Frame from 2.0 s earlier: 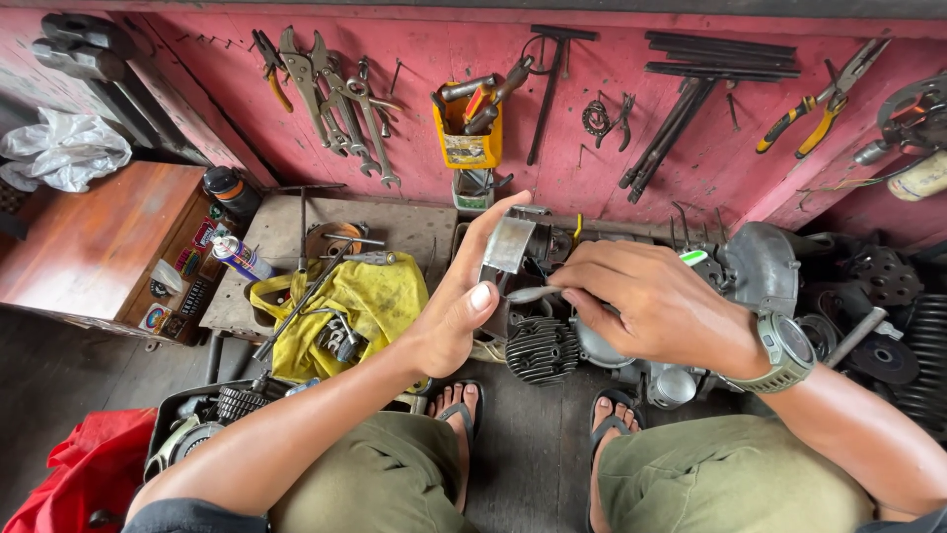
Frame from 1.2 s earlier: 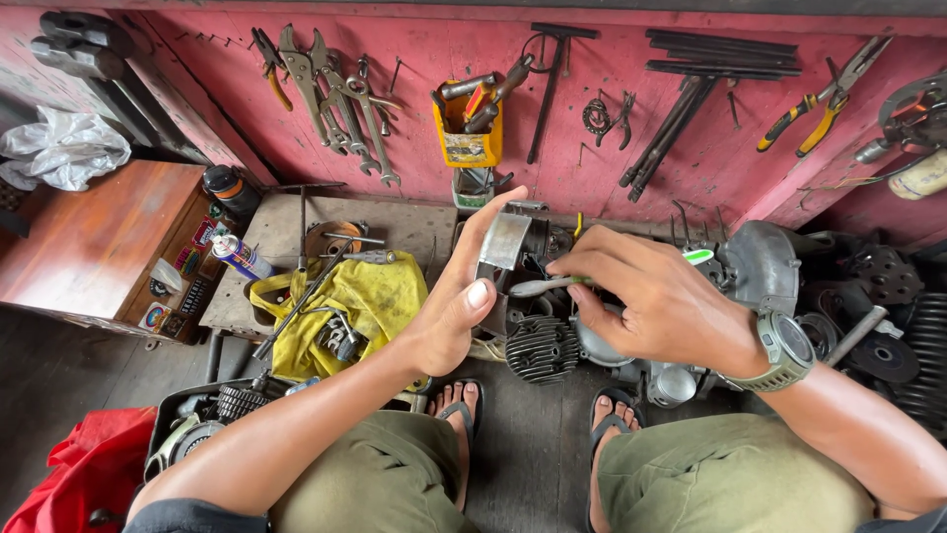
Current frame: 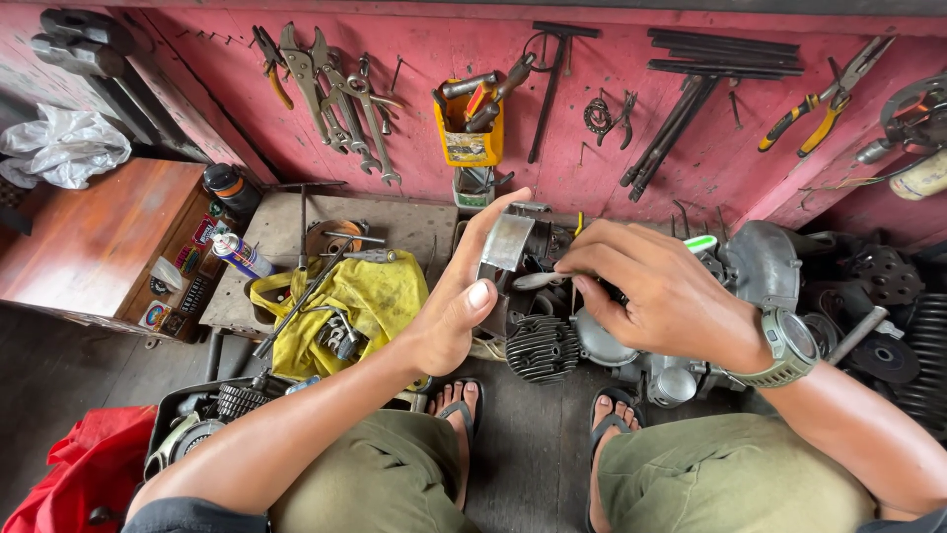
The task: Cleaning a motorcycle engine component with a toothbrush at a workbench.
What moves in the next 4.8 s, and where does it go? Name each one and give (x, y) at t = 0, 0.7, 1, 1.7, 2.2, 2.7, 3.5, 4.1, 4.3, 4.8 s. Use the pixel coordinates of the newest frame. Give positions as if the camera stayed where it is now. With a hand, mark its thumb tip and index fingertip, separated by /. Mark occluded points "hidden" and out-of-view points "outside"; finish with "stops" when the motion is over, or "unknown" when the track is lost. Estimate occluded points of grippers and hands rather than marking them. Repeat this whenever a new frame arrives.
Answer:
green and white toothbrush: (549, 277) (549, 276) (548, 277) (545, 290) (549, 282) (546, 297) (547, 287) (552, 290) (549, 298) (555, 281)
left hand: (490, 285)/(523, 189) (485, 282)/(522, 189) (468, 271)/(527, 188) (475, 250)/(541, 199) (481, 287)/(534, 196) (488, 288)/(534, 190) (489, 294)/(534, 193) (487, 296)/(538, 193) (483, 290)/(535, 193) (484, 305)/(540, 201)
right hand: (576, 278)/(563, 268) (576, 277)/(566, 268) (576, 279)/(564, 271) (571, 290)/(556, 282) (575, 284)/(562, 273) (572, 297)/(556, 287) (575, 289)/(560, 279) (579, 290)/(564, 283) (577, 295)/(560, 290) (581, 279)/(568, 272)

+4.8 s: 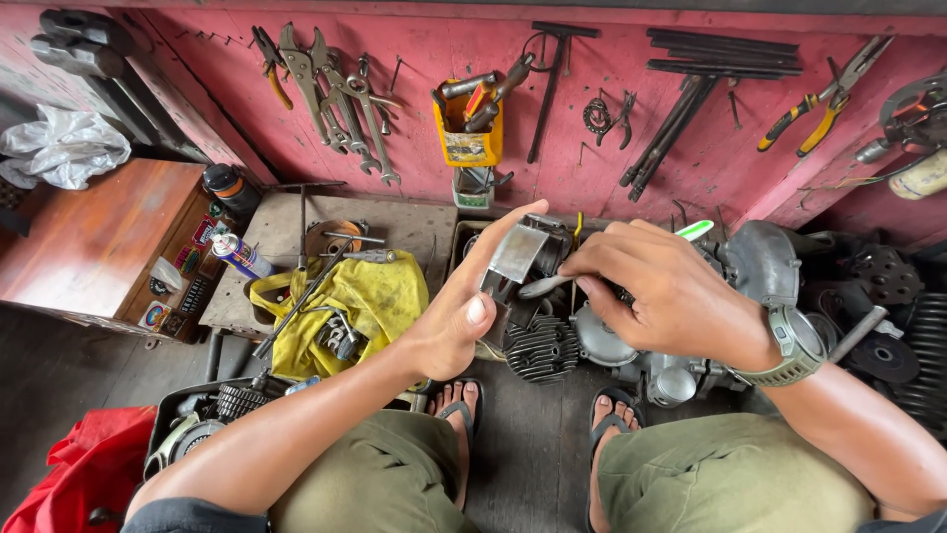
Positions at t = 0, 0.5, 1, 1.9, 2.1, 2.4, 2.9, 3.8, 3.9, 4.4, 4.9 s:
green and white toothbrush: (555, 281) (546, 304) (555, 279) (555, 285) (552, 296) (555, 282) (554, 291) (552, 291) (553, 291) (554, 287) (557, 280)
left hand: (483, 306)/(539, 202) (473, 293)/(531, 191) (476, 297)/(534, 199) (478, 276)/(543, 200) (470, 274)/(542, 203) (473, 278)/(541, 203) (476, 260)/(542, 203) (473, 284)/(533, 196) (477, 285)/(536, 196) (469, 284)/(534, 195) (476, 285)/(537, 199)
right hand: (581, 279)/(568, 273) (573, 299)/(556, 296) (578, 282)/(568, 274) (577, 288)/(568, 278) (576, 294)/(563, 290) (578, 284)/(570, 276) (576, 291)/(566, 285) (575, 288)/(564, 285) (577, 287)/(563, 285) (580, 285)/(566, 279) (578, 281)/(566, 275)

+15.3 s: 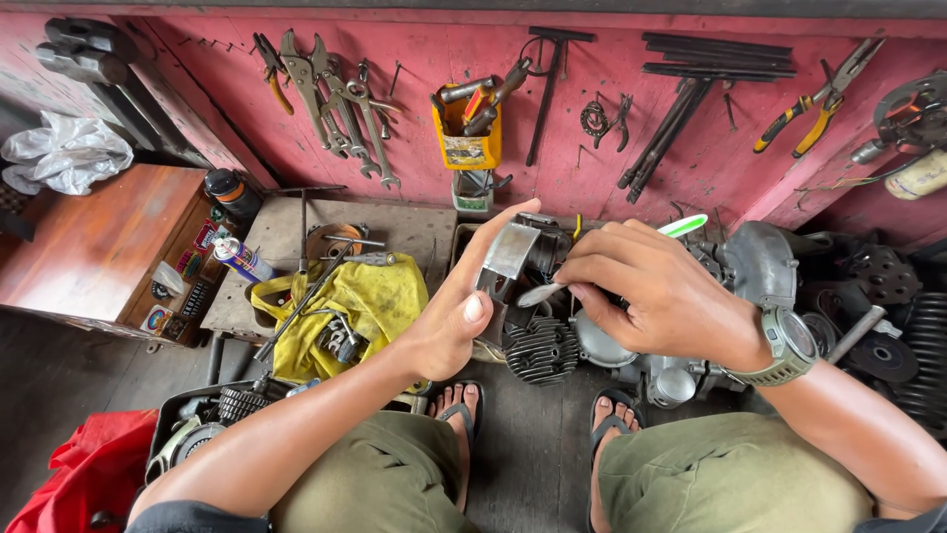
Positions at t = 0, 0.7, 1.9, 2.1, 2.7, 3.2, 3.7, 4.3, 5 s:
perforated metal clutch bell: (505, 274) (503, 272) (503, 274) (504, 273) (504, 273) (505, 274) (509, 275) (526, 282) (545, 302)
green and white toothbrush: (552, 287) (551, 291) (550, 293) (550, 299) (553, 298) (556, 291) (556, 299) (562, 297) (570, 306)
left hand: (484, 299)/(534, 197) (484, 300)/(534, 199) (485, 300)/(535, 199) (484, 301)/(534, 199) (488, 302)/(534, 199) (491, 303)/(532, 199) (497, 307)/(534, 201) (508, 326)/(539, 196) (545, 387)/(544, 218)
right hand: (572, 284)/(559, 281) (570, 286)/(557, 282) (567, 287)/(552, 283) (564, 293)/(552, 287) (558, 296)/(558, 285) (558, 291)/(564, 282) (557, 302)/(571, 292) (565, 299)/(580, 290) (562, 308)/(592, 304)

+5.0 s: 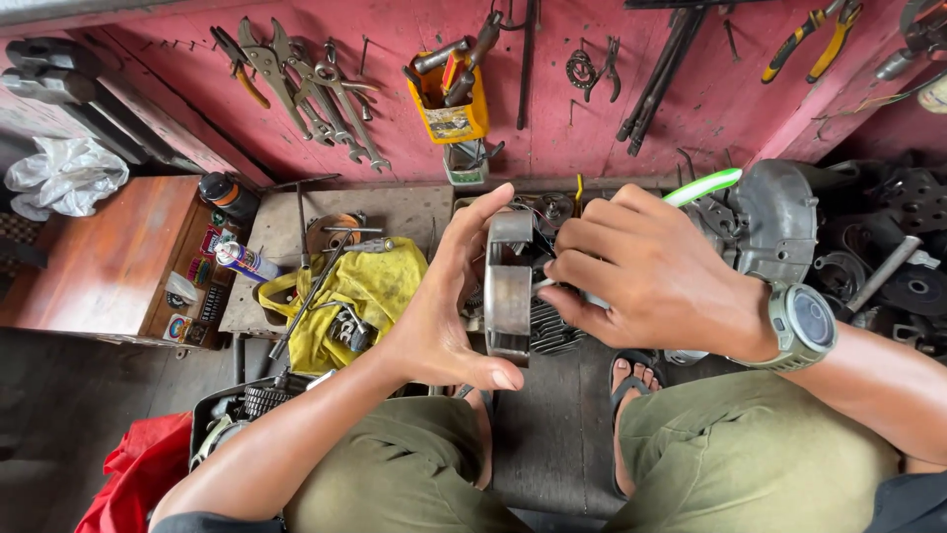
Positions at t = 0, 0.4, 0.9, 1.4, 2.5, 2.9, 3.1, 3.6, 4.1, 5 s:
perforated metal clutch bell: (509, 286) (511, 286) (509, 287) (506, 286) (481, 286) (475, 278) (476, 267) (497, 265) (520, 269) (513, 276)
green and white toothbrush: (546, 283) (546, 272) (545, 284) (552, 257) (573, 309) (570, 300) (562, 269) (545, 272) (550, 258) (546, 247)
left hand: (511, 380)/(506, 191) (515, 381)/(513, 204) (514, 373)/(518, 203) (516, 362)/(516, 204) (437, 347)/(518, 198) (431, 333)/(509, 190) (460, 324)/(510, 184) (498, 318)/(510, 187) (527, 340)/(521, 192) (537, 362)/(495, 207)
right hand: (538, 286)/(570, 278) (539, 277)/(575, 268) (535, 288)/(587, 288) (542, 264)/(582, 253) (572, 307)/(592, 290) (570, 299)/(593, 281) (562, 269)/(583, 248) (535, 274)/(577, 265) (539, 261)/(579, 251) (553, 257)/(578, 246)

